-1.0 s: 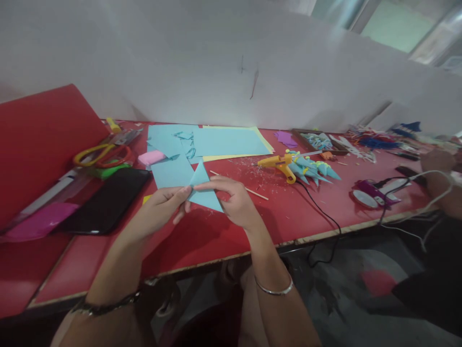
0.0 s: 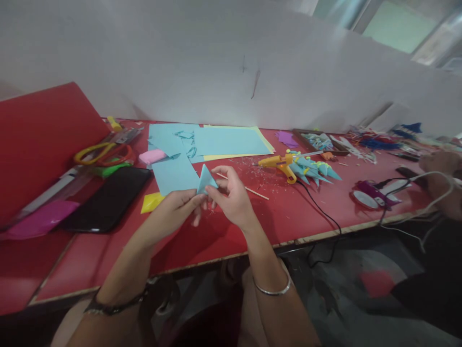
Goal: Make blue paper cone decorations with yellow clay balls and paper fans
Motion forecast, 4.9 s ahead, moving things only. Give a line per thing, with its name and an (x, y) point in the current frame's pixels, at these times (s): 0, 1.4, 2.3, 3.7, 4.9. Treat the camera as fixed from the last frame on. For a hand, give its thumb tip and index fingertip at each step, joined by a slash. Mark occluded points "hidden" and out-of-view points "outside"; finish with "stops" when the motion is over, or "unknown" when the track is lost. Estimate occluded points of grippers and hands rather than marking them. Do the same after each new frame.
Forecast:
small folded blue paper fan: (206, 180) (193, 205) (203, 179) (226, 173) (228, 174)
blue paper sheet: (175, 175) (175, 175) (175, 175) hidden (229, 228)
left hand: (206, 195)/(201, 216) (192, 185)/(185, 204) (199, 190)/(190, 209) unknown
right hand: (205, 187)/(212, 175) (195, 207)/(208, 216) (210, 181)/(215, 200) (229, 183)/(229, 173) (258, 235)/(235, 238)

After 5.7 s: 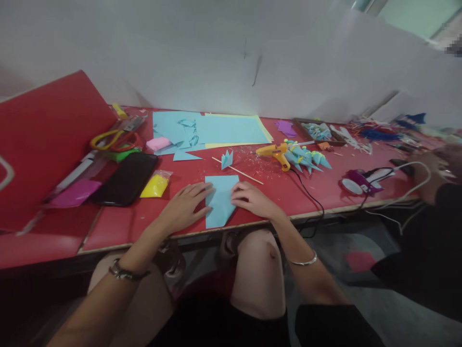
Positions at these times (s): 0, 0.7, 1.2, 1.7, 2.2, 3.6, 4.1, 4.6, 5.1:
left hand: (211, 207)/(215, 190) (215, 212)/(210, 184) (214, 213)/(210, 185) (217, 215)/(209, 185) (213, 214)/(203, 186) (212, 223)/(215, 199) (211, 223)/(215, 199) (210, 225)/(215, 199) (207, 226)/(215, 199)
right hand: (231, 202)/(230, 205) (213, 192)/(218, 194) (212, 189)/(216, 191) (211, 189)/(217, 191) (212, 187)/(217, 191) (213, 187)/(217, 190) (216, 188)/(213, 187) (226, 225)/(213, 223) (228, 217)/(220, 215)

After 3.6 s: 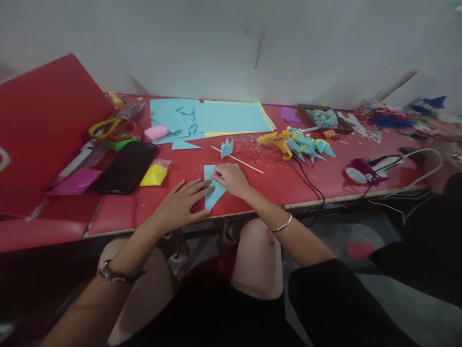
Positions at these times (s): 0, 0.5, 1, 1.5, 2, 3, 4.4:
left hand: (211, 211)/(213, 188) (210, 211)/(213, 189) (209, 213)/(213, 188) (206, 214)/(214, 188) (206, 213)/(214, 188) (216, 221)/(221, 195) (200, 210)/(205, 205)
right hand: (211, 176)/(216, 179) (214, 178)/(212, 177) (224, 213)/(212, 211) (226, 205)/(218, 203) (241, 184)/(234, 184) (232, 202)/(224, 194) (223, 206)/(218, 205)

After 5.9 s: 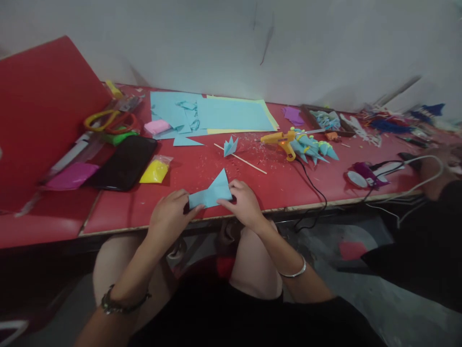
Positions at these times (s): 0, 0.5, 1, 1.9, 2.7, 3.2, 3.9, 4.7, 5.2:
left hand: (202, 204)/(188, 211) (192, 203)/(199, 188) (178, 215)/(204, 210) (168, 219)/(192, 209) (173, 218)/(192, 208) (198, 203)/(207, 191) (212, 197)/(215, 182) stops
right hand: (216, 200)/(226, 203) (217, 200)/(225, 200) (217, 200)/(224, 198) (230, 214)/(217, 204) (223, 200)/(215, 183) (224, 188)/(214, 193) (227, 176)/(223, 170) (230, 184)/(223, 182) (230, 188)/(225, 182)

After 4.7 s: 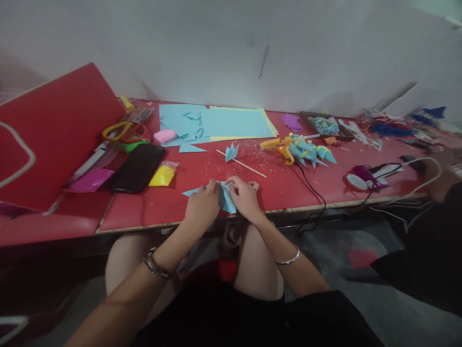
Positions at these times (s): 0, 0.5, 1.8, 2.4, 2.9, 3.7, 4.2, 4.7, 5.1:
blue paper sheet: (215, 195) (216, 195) (220, 198) (219, 197) (210, 194) (211, 189) (210, 190) (228, 202) (225, 206)
narrow blue paper strip: hidden (229, 197) (242, 195) (237, 178) (215, 161) (185, 130) (186, 126) stops
left hand: (215, 197)/(217, 185) (215, 196)/(218, 183) (216, 197)/(217, 182) (215, 183)/(218, 178) (208, 168)/(201, 177) (184, 123)/(182, 123) (205, 178)/(225, 175) (211, 218)/(228, 200) (211, 214)/(226, 209)
right hand: (232, 187)/(225, 185) (231, 190)/(227, 185) (247, 197)/(238, 196) (239, 187)/(231, 182) (226, 188)/(228, 170) (223, 200)/(217, 189) (228, 193)/(221, 193) (234, 191)/(227, 191) (236, 202)/(224, 201)

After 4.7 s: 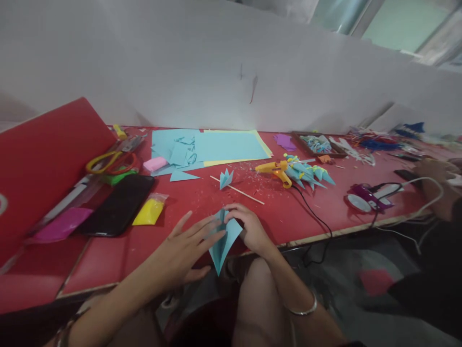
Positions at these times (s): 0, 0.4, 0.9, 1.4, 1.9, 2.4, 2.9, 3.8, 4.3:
blue paper sheet: (224, 241) (222, 245) (219, 245) (215, 233) (215, 231) (215, 231) (215, 230) (213, 231) (210, 231)
left hand: (206, 261)/(225, 237) (205, 256)/(224, 246) (200, 260)/(216, 251) (202, 240)/(196, 246) (201, 234)/(194, 242) (198, 231)/(191, 243) (200, 233)/(190, 244) (189, 244)/(208, 226) (186, 244)/(207, 226)
right hand: (231, 225)/(223, 226) (234, 238)/(221, 237) (233, 251)/(227, 249) (228, 231)/(234, 240) (230, 228)/(235, 237) (230, 224)/(235, 234) (230, 223)/(234, 233) (229, 223)/(226, 223) (217, 251)/(197, 249)

